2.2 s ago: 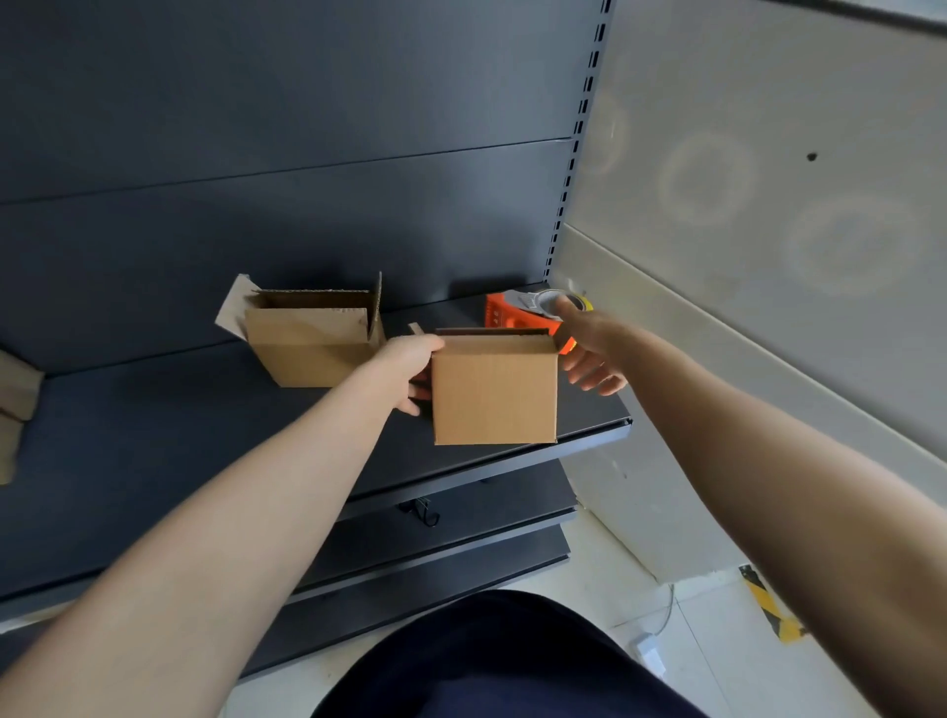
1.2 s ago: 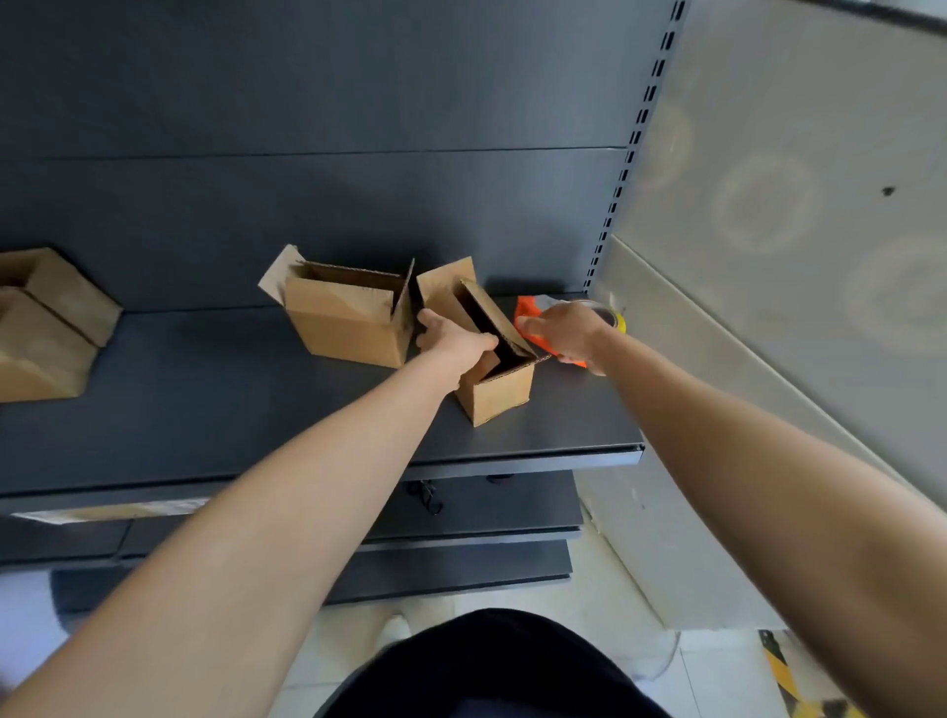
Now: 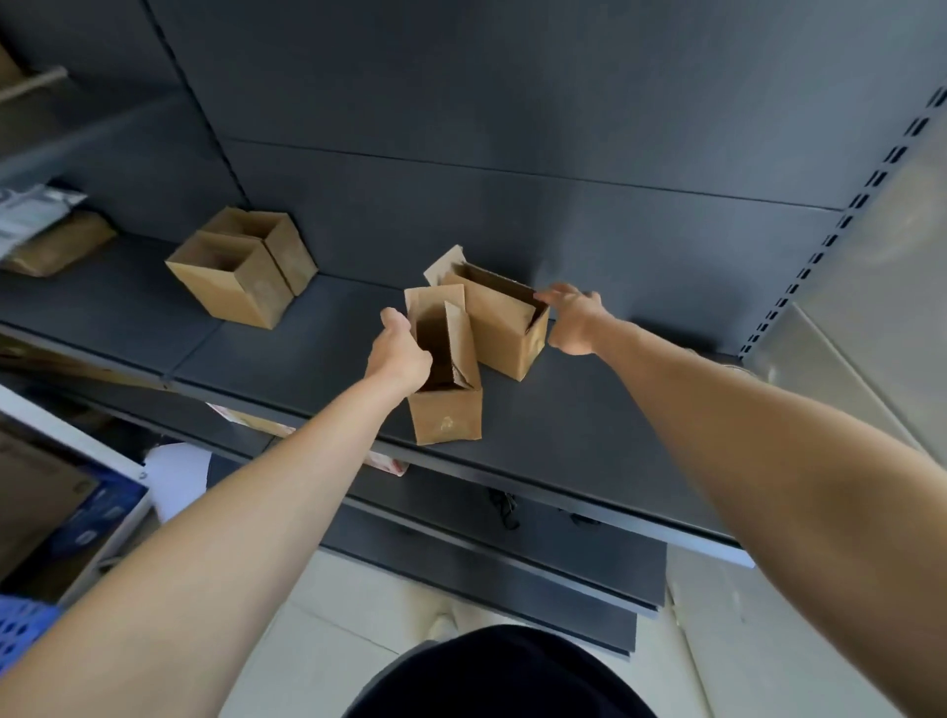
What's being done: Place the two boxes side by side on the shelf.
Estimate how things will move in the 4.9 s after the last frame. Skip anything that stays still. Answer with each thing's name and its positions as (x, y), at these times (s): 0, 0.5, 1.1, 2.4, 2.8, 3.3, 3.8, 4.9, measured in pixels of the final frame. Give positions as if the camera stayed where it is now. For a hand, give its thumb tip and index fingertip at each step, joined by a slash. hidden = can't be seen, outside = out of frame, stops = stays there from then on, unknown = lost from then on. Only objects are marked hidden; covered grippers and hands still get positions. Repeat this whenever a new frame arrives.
small open cardboard box: (445, 370) (445, 371) (425, 345) (433, 345) (433, 348) (442, 365) (445, 365) (343, 317)
small open cardboard box: (499, 318) (508, 322) (491, 331) (500, 319) (489, 329) (463, 288) (462, 288) (359, 237)
left hand: (414, 353)/(401, 324) (455, 341)/(446, 331) (472, 321)/(443, 290) (408, 314)/(390, 287) (410, 311)/(388, 292) (398, 320)/(377, 284) (408, 309)/(418, 266) (290, 266)/(302, 224)
right hand: (568, 331)/(536, 291) (535, 311)/(538, 290) (480, 315)/(514, 317) (524, 299)/(522, 305) (428, 292)/(480, 292) (468, 299)/(466, 307) (471, 303)/(500, 278) (381, 280)/(392, 262)

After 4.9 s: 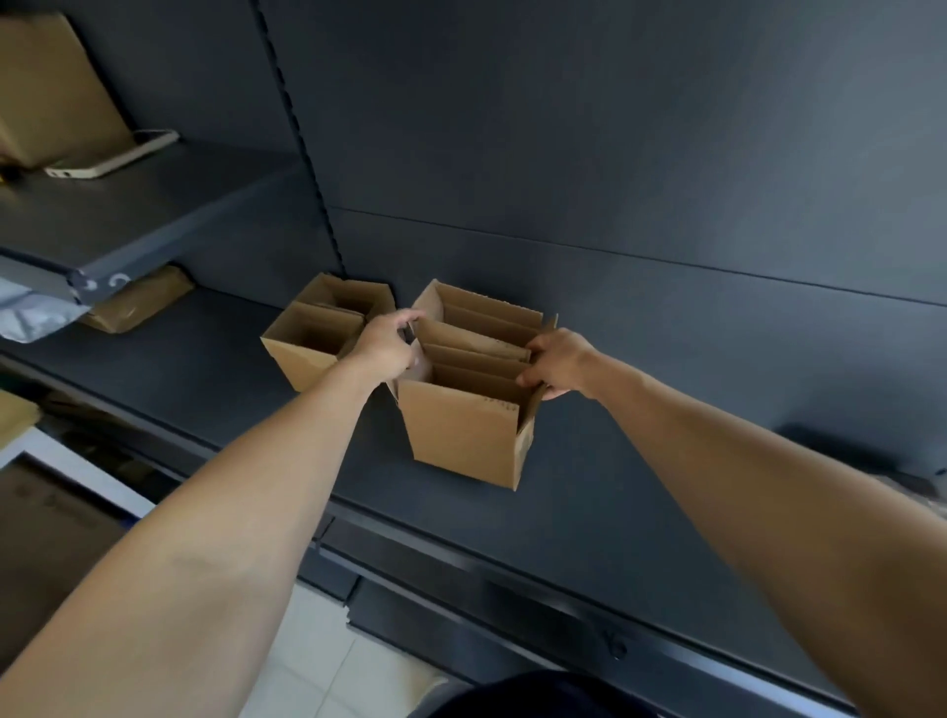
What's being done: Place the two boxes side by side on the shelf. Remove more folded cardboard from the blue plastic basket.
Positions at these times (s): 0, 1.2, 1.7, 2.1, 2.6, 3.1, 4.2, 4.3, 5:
small open cardboard box: (466, 419) (426, 404) (408, 390) (407, 380) stops
small open cardboard box: (485, 326) (438, 327) (425, 316) stops
left hand: (410, 358)/(424, 310) (409, 354)/(395, 382) (385, 350)/(371, 366) (376, 310)/(359, 278) outside unknown
right hand: (516, 380)/(521, 354) (470, 301)/(460, 337) (458, 293)/(451, 324) (422, 308)/(431, 272) outside unknown

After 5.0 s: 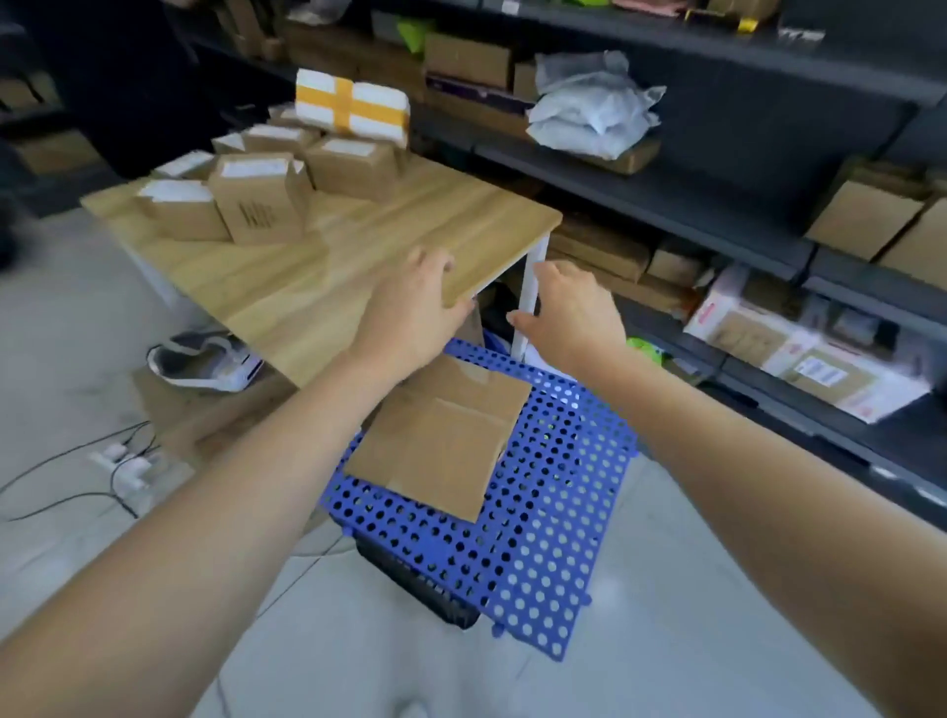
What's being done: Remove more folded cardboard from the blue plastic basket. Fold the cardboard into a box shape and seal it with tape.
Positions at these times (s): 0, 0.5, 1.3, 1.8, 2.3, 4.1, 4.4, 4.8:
flattened cardboard box: (429, 449) (428, 450) (422, 436) (500, 409) (925, 321) hidden outside outside
cardboard box with torn patch: (481, 389) (481, 389) (474, 381) (571, 355) outside outside outside outside
left hand: (468, 296)/(450, 262) (419, 470)/(401, 473) (405, 468)/(402, 461) (465, 439)/(464, 433) (842, 331)/(837, 311) unknown
right hand: (511, 309)/(535, 279) (480, 453)/(496, 458) (497, 423)/(491, 431) (599, 400)/(594, 400) outside outside outside outside

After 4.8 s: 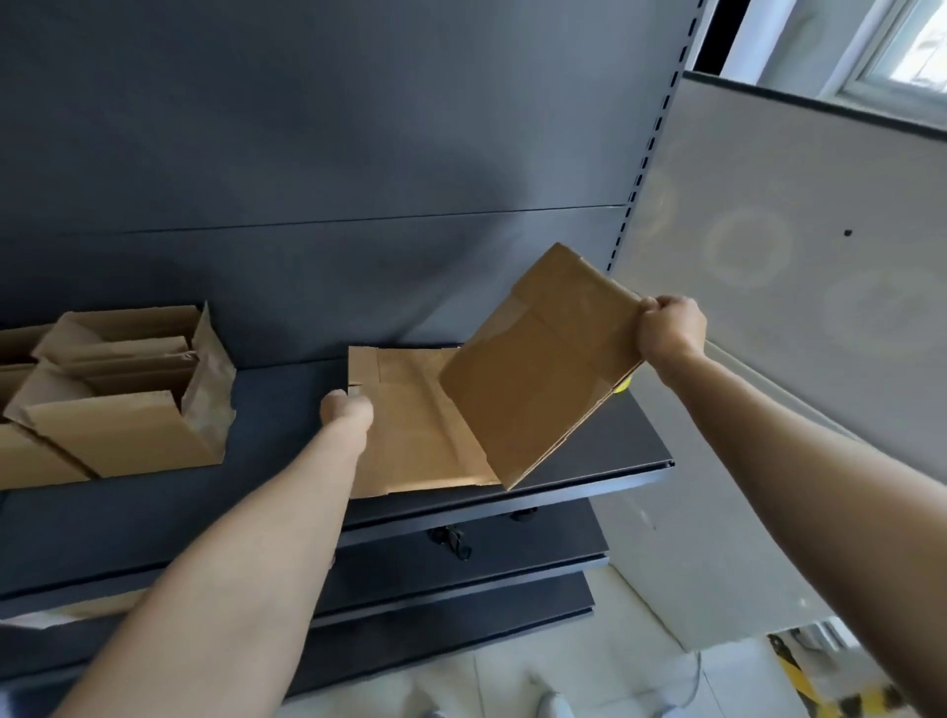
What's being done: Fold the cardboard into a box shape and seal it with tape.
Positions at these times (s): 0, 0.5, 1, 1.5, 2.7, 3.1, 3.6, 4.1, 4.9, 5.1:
flattened cardboard box: (414, 422) (425, 442) stops
cardboard box with torn patch: (542, 363) (523, 378) (544, 378) (572, 379) (554, 402) (555, 382) stops
left hand: (353, 411)/(345, 399) (563, 332)/(521, 314) (577, 329)/(576, 330) (556, 307)/(541, 306) (530, 326)/(501, 295) (514, 334)/(476, 288) (495, 345)/(476, 299) (502, 356)/(484, 310) (499, 349)/(478, 303) (498, 346)/(481, 299)
right hand: (655, 302)/(635, 317) (586, 247)/(585, 257) (543, 246)/(557, 266) (542, 260)/(526, 308) (581, 346)/(557, 340) (581, 312)/(607, 331) (582, 308)/(602, 334) (590, 302)/(602, 326) (568, 296)/(586, 323) (572, 294)/(591, 321)

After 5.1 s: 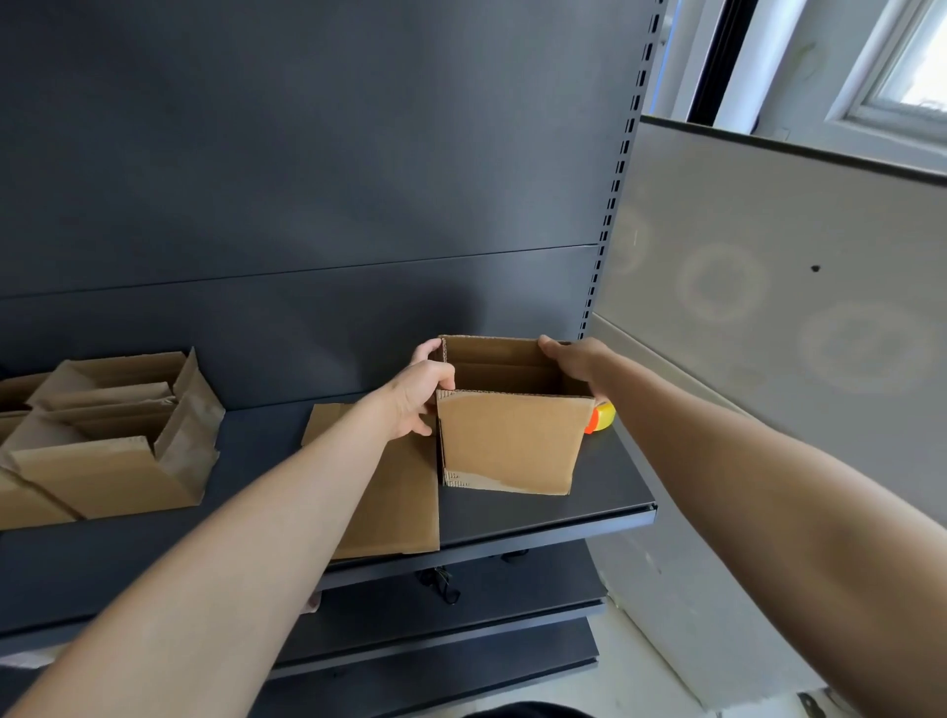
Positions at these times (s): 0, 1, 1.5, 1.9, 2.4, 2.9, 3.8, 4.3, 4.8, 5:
orange tape dispenser: (599, 416) (599, 416) (599, 416) (599, 416) (599, 416) (599, 416) (599, 416) (599, 416) (599, 416) (605, 383)
left hand: (458, 389)/(445, 342) (444, 390)/(443, 341) (445, 390)/(440, 344) (453, 388)/(448, 348) (470, 378)/(453, 363) (477, 379)/(453, 366) (477, 390)/(458, 344) (497, 379)/(494, 369) stops
right hand: (535, 335)/(561, 359) (554, 339)/(565, 358) (552, 347)/(565, 360) (548, 335)/(574, 359) (585, 353)/(569, 360) (545, 387)/(554, 368) (549, 356)/(547, 365) (551, 385)/(542, 365) (565, 404)/(563, 406) (566, 398)/(571, 398)

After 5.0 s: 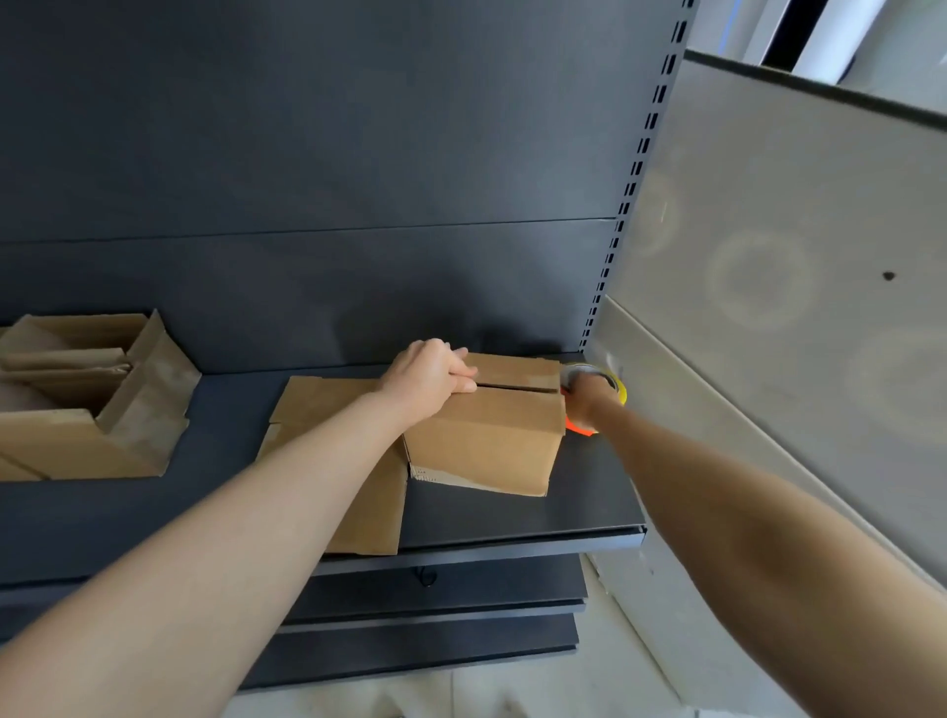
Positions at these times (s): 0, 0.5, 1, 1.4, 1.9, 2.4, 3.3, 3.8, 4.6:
cardboard box with torn patch: (485, 423) (479, 431) (466, 437) (466, 437) (466, 437) (466, 437) (474, 428) stops
orange tape dispenser: (592, 400) (557, 335) (525, 350) (511, 352) (567, 360) (523, 358) (499, 360) (498, 360) (508, 357)
left hand: (469, 377)/(473, 361) (460, 381)/(474, 365) (450, 306)/(469, 341) (444, 345)/(453, 352) (394, 344)/(399, 352) (379, 336)/(379, 358) (396, 373)/(389, 387) (388, 409)/(383, 416) (423, 349)/(434, 345)
right hand: (560, 397)/(565, 399) (553, 272)/(565, 315) (510, 284)/(533, 327) (486, 286)/(515, 328) (528, 312)/(577, 336) (470, 317)/(532, 320) (444, 316)/(501, 316) (443, 313)/(497, 319) (458, 313)/(513, 322)

